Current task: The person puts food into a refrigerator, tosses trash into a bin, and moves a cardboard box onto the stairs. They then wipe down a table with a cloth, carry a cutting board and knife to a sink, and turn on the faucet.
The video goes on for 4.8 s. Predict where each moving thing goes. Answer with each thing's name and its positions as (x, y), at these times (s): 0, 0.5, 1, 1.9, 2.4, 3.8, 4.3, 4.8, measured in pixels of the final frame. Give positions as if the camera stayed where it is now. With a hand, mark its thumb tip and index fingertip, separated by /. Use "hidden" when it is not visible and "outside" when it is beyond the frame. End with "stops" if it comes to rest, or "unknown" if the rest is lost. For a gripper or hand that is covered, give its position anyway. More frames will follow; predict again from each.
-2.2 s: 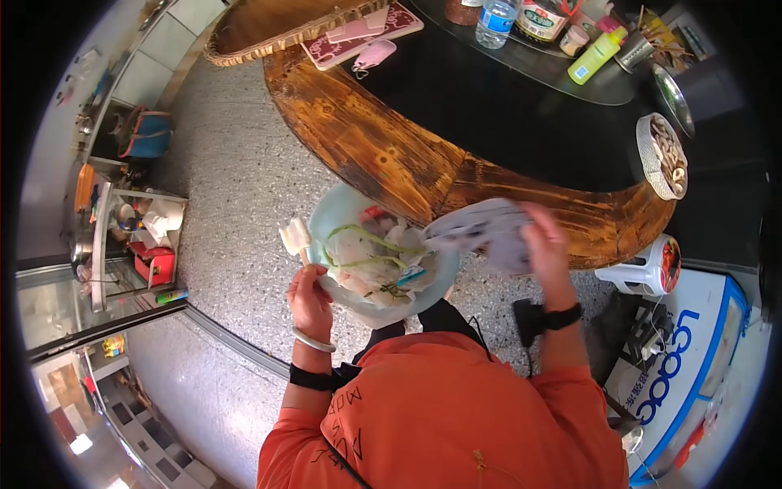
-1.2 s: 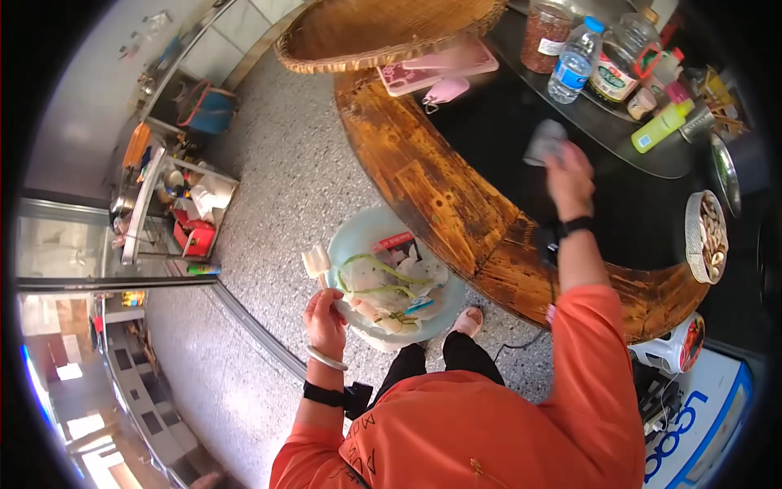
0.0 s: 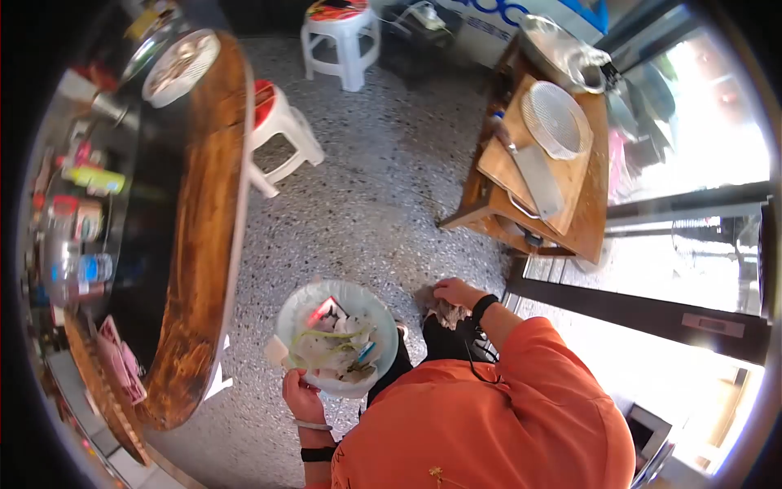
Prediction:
light blue lined trash bin: (336, 337) (449, 271) (462, 268) (507, 291) (507, 291) (507, 291) (507, 291) hidden
gray cloth: (440, 307) (494, 309) (534, 293) (604, 261) (595, 220) (588, 222) stops
white popsicle on a stick: (276, 351) (381, 269) (372, 269) (695, 321) (688, 162) (327, 297) stops
wooden cutting board: (535, 159) (535, 159) (535, 159) (535, 159) (535, 159) (531, 167) (533, 198) (534, 413)
white plastic colander: (556, 120) (556, 120) (556, 120) (556, 120) (556, 120) (526, 127) (527, 154) (558, 366)
cleaver with wooden handle: (532, 174) (532, 174) (532, 174) (532, 174) (532, 174) (535, 194) (529, 254) (493, 455)
left hand: (295, 372)/(303, 373) (382, 298)/(390, 303) (382, 292)/(388, 296) (672, 282)/(686, 273) (651, 137)/(667, 124) (525, 95)/(512, 92) (524, 108)/(522, 113) (585, 319)/(575, 321)
right hand: (432, 296)/(429, 290) (477, 291)/(472, 293) (475, 304)/(477, 307) (612, 253)/(607, 246) (608, 213)/(610, 216) (528, 223)/(516, 238) (512, 284)/(495, 286) (474, 468)/(456, 463)

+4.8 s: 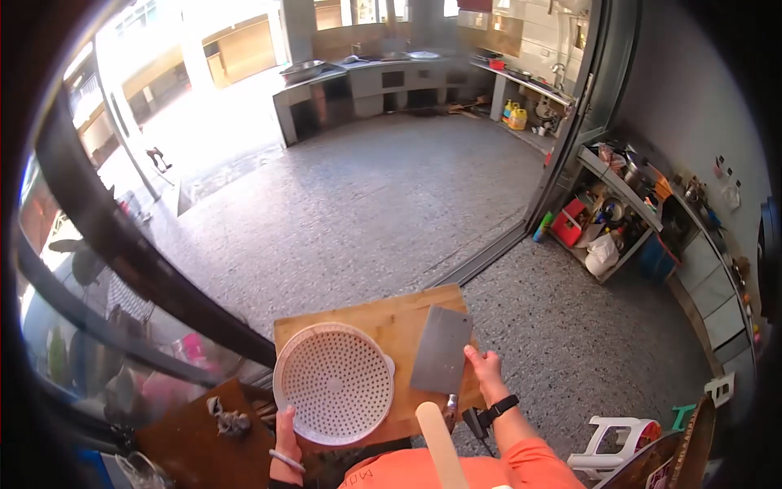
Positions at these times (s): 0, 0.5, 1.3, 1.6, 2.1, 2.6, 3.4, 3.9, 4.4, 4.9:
white popsicle on a stick: (445, 456) (445, 456) (445, 456) (445, 456) (445, 456) (445, 456) (445, 456) (555, 64) (553, 63) (529, 61)
wooden cutting board: (381, 361) (474, 216) (482, 116) (502, 102) (515, 89) (552, 95) (555, 106) (551, 93) (547, 86) (548, 78)
white plastic colander: (334, 384) (443, 222) (459, 125) (484, 110) (500, 96) (542, 103) (550, 108) (542, 95) (535, 92) (535, 93)
cleaver with wooden handle: (442, 355) (520, 230) (509, 121) (524, 109) (533, 96) (566, 105) (569, 114) (559, 102) (550, 94) (547, 92)
left hand: (288, 410)/(295, 402) (405, 207)/(402, 217) (443, 103)/(442, 111) (469, 89)/(470, 95) (491, 76)/(491, 81) (532, 84)/(532, 89) (547, 66)/(547, 62) (553, 66)/(554, 64) (550, 65)/(550, 64) (532, 64)/(532, 65)
right hand: (465, 349)/(475, 357) (540, 235)/(535, 244) (522, 126)/(523, 131) (535, 112)/(537, 117) (542, 101)/(543, 105) (574, 111)/(574, 116) (574, 114)/(574, 117) (564, 101)/(563, 103) (556, 92)/(556, 94) (559, 69)/(560, 67)

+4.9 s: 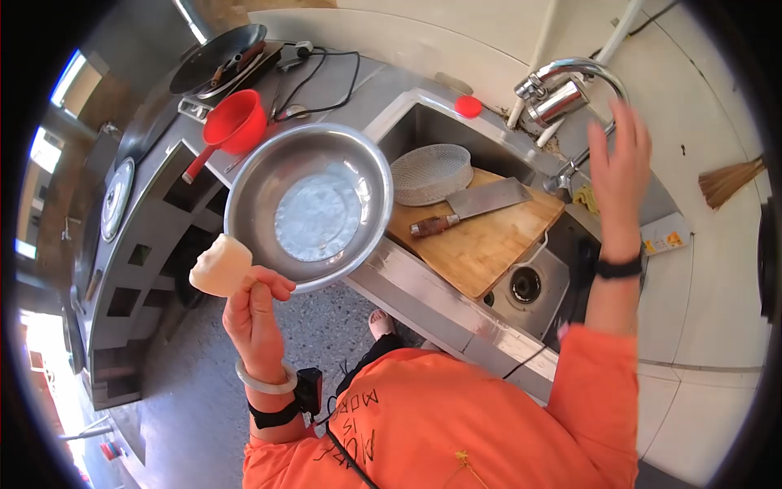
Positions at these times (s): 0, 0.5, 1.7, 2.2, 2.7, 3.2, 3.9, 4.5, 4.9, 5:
white popsicle on a stick: (221, 267) (226, 245) (358, 262) (335, 240) (289, 224) (291, 225) (277, 243) (351, 152) (465, 124) (473, 124)
cleaver with wooden handle: (481, 202) (481, 202) (481, 202) (481, 202) (468, 198) (479, 183) (473, 160) (569, 240) (610, 350) (608, 355)
stainless steel basin: (308, 208) (308, 208) (303, 201) (297, 193) stops
chrome gooseneck faucet: (567, 90) (579, 121) (580, 114) stops
left hand: (261, 282)/(279, 283) (262, 268)/(275, 266) (333, 278)/(334, 274) (315, 257)/(317, 256) (286, 248)/(292, 246) (290, 250)/(296, 250) (279, 271)/(284, 270) (368, 189)/(380, 190) (487, 144)/(490, 146) (494, 145)/(496, 145)
right hand: (589, 128)/(603, 108) (592, 122)/(597, 104) (532, 238)/(529, 247) (526, 253)/(534, 266) (431, 216)/(441, 226) (485, 224)/(485, 222) (523, 197)/(522, 185) (599, 313)/(605, 299) (592, 404)/(602, 400) (585, 405)/(596, 403)

